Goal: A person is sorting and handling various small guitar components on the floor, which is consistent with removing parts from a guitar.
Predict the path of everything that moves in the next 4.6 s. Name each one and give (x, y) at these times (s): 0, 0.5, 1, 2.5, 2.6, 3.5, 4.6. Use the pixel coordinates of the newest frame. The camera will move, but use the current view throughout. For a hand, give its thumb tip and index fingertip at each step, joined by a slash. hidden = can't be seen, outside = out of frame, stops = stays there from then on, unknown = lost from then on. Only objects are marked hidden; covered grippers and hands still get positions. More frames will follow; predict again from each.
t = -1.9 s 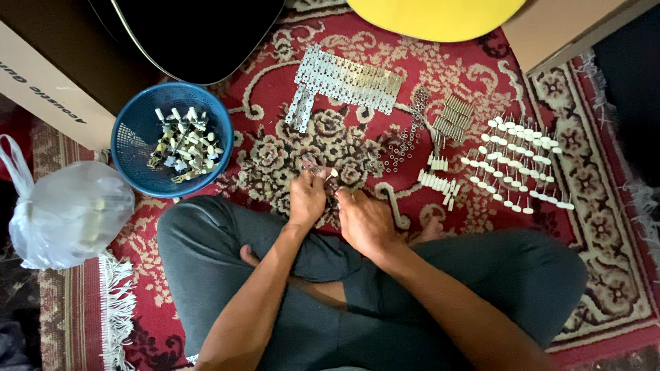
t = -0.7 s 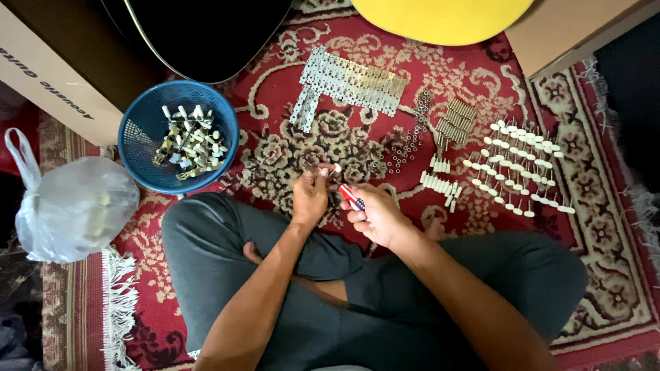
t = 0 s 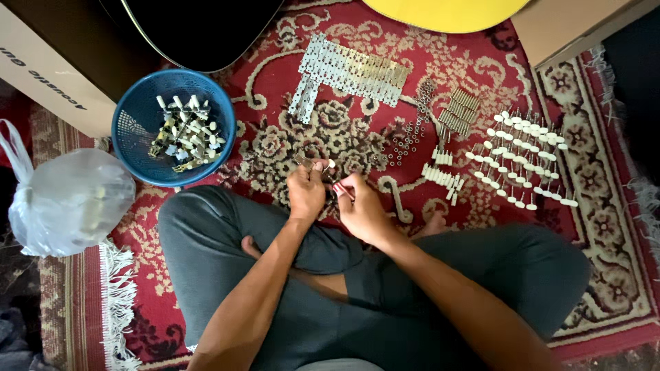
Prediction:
tuning peg with white button: (331, 164) (332, 165) (328, 164) (328, 166) (330, 166) (332, 171) (315, 158)
left hand: (312, 164)/(323, 164) (314, 162)/(323, 163) (309, 165)/(320, 166) (313, 167)/(323, 168) (318, 171)/(326, 172) (317, 174)/(323, 176) (305, 160)/(314, 148)
right hand: (340, 194)/(341, 185) (344, 191)/(343, 185) (343, 192)/(340, 188) (342, 185)/(339, 180) (343, 184)/(339, 180) (342, 199)/(334, 193) (338, 179)/(333, 178)

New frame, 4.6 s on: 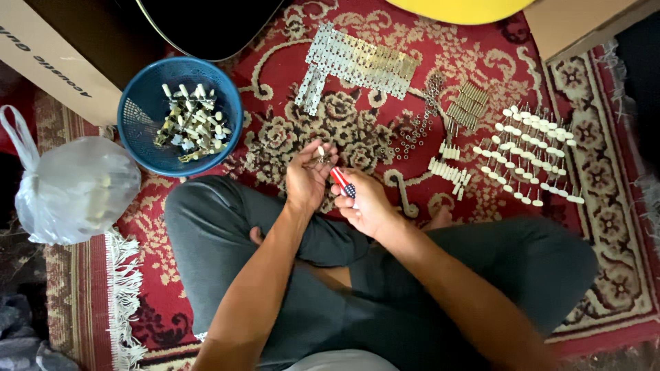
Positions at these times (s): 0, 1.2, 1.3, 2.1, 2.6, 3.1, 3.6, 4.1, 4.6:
flag-pattern screwdriver: (341, 181) (329, 179) (330, 180) (320, 183) (318, 182) (313, 175) (313, 171) (323, 184) (323, 185)
metal tuner mounting plate: (320, 162) (307, 163) (308, 164) (305, 162) (304, 162) (304, 160) (302, 161) (306, 162) (308, 163)
tuning peg with white button: (321, 151) (307, 154) stops
left hand: (311, 154)/(319, 142) (295, 157)/(306, 146) (297, 157)/(308, 146) (294, 158)/(303, 145) (290, 156)/(300, 144) (290, 156)/(300, 145) (289, 157)/(300, 145) (294, 152)/(304, 142) (296, 154)/(306, 143)
right hand: (344, 173)/(339, 172) (329, 170)/(323, 171) (329, 170)/(325, 171) (323, 173)/(319, 170) (319, 173)/(316, 169) (316, 176)/(313, 169) (314, 183)/(307, 169) (321, 174)/(317, 168) (321, 172)/(317, 166)

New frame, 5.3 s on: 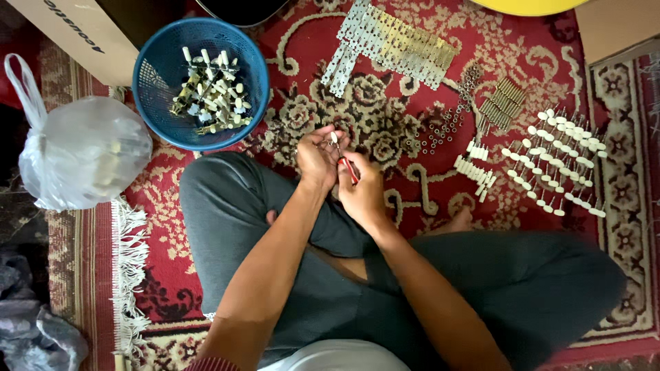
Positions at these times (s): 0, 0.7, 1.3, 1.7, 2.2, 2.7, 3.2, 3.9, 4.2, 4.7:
flag-pattern screwdriver: (349, 170) (363, 170) (377, 170) (374, 180) (372, 176) (376, 177) (379, 178) (379, 165) (383, 161) (382, 168)
metal tuner mounting plate: (331, 146) (328, 137) (351, 139) (353, 137) (352, 139) (352, 136) (350, 141) (349, 139) (344, 138) (345, 147)
tuning peg with white button: (334, 137) (350, 131) (370, 147) (372, 149) (370, 149) (370, 145) (370, 145) (368, 139) (366, 137) (367, 143)
left hand: (321, 136)/(333, 127) (344, 127)/(349, 125) (359, 147)/(361, 147) (365, 147)/(358, 159) (364, 146)/(364, 150) (361, 143)/(362, 146) (362, 143)/(363, 151) (361, 133)/(368, 134) (358, 130)/(367, 133) (358, 139)/(364, 140)
right hand: (341, 168)/(340, 154) (361, 166)/(359, 149) (383, 170)/(380, 167) (378, 173)/(373, 176) (372, 178)/(369, 176) (377, 183)/(373, 167) (381, 162)/(368, 172) (387, 171)/(392, 174) (378, 162)/(393, 153) (389, 163)/(402, 157)

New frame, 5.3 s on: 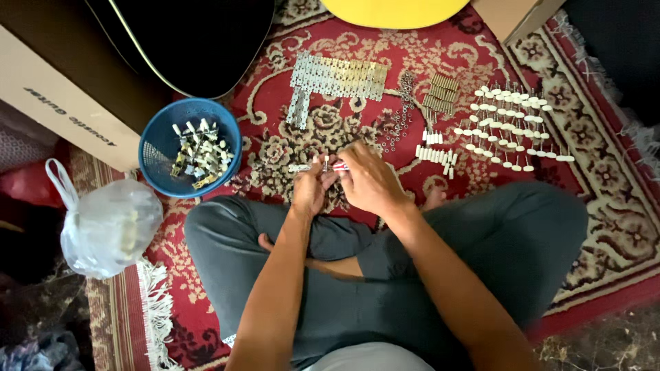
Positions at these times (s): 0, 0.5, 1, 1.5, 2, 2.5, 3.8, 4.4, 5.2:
flag-pattern screwdriver: (339, 167) (344, 162) (338, 163) (340, 165) (332, 167) (323, 179) (321, 178) (318, 185) (341, 161)
tuning peg with white button: (326, 159) (327, 159) (328, 160) (330, 161) (328, 162) (324, 163) (325, 162) (323, 162) (311, 156)
left hand: (317, 161)/(327, 155) (318, 158)/(327, 154) (330, 161)/(331, 157) (331, 166)/(330, 160) (329, 166)/(327, 164) (328, 164)/(325, 165) (329, 165)/(327, 160) (327, 167)/(326, 161) (315, 159)/(314, 155)
right hand: (341, 171)/(341, 162) (342, 164)/(342, 160) (339, 171)/(333, 157) (334, 168)/(337, 158) (339, 172)/(338, 166) (338, 184)/(328, 166) (334, 170)/(333, 166) (324, 177)/(331, 171) (353, 163)/(349, 158)

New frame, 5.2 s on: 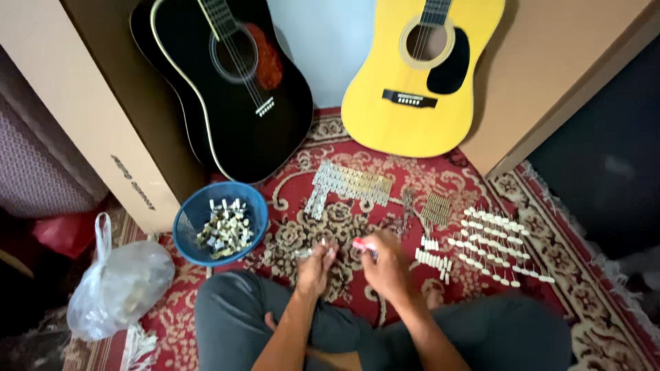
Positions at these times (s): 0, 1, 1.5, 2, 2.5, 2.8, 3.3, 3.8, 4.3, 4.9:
flag-pattern screwdriver: (363, 245) (357, 280) stops
metal tuner mounting plate: (309, 251) (321, 251) (321, 252) (323, 250) (323, 252) (324, 253) (326, 251) (331, 248) (337, 245) (340, 252)
tuning peg with white button: (324, 242) (339, 244) (336, 246) (333, 243) (330, 245) (331, 246) (334, 243) (347, 245) (354, 247) (361, 250)
left hand: (327, 245)/(327, 241) (332, 244)/(339, 241) (331, 248)/(337, 244) (327, 243)/(336, 241) (327, 246)/(337, 242) (327, 247)/(337, 244) (330, 244)/(338, 241) (342, 244)/(342, 242) (345, 244)/(354, 242) (346, 256)/(350, 254)
right hand: (365, 252)/(362, 247) (347, 257)/(344, 251) (349, 257)/(347, 256) (386, 253)/(387, 250) (380, 248)/(382, 251) (345, 259)/(340, 251) (361, 246)/(359, 240) (454, 239)/(447, 239) (446, 243)/(451, 244) (363, 253)/(357, 250)

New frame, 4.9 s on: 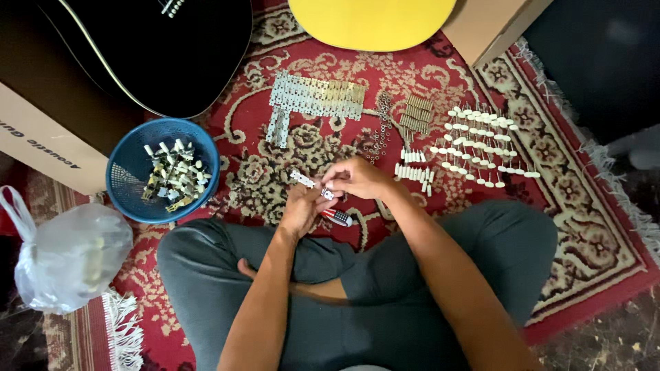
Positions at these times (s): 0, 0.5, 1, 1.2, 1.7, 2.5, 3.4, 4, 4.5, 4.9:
metal tuner mounting plate: (310, 184) (314, 183) (310, 181) (313, 180) (316, 177) (310, 172) (315, 171) (295, 140) (284, 136) (287, 131)
tuning peg with white button: (328, 185) (335, 181) (497, 94) (571, 135) (518, 190) hidden hidden hidden hidden hidden
left hand: (317, 188)/(322, 185) (320, 185)/(322, 184) (319, 184)/(317, 180) (321, 181)/(319, 178) (323, 178)/(323, 173) (317, 175)/(324, 177) (323, 181)/(327, 171) (291, 152)/(294, 141) (293, 148)/(297, 143) (288, 151)/(292, 145)
right hand: (330, 189)/(324, 186) (335, 176)/(332, 177) (491, 96)/(500, 82) (567, 136)/(566, 129) (522, 184)/(520, 183) (528, 126)/(519, 117) (331, 194)/(327, 178) (331, 198)/(336, 203) (331, 199)/(336, 204) (324, 199)/(335, 208)

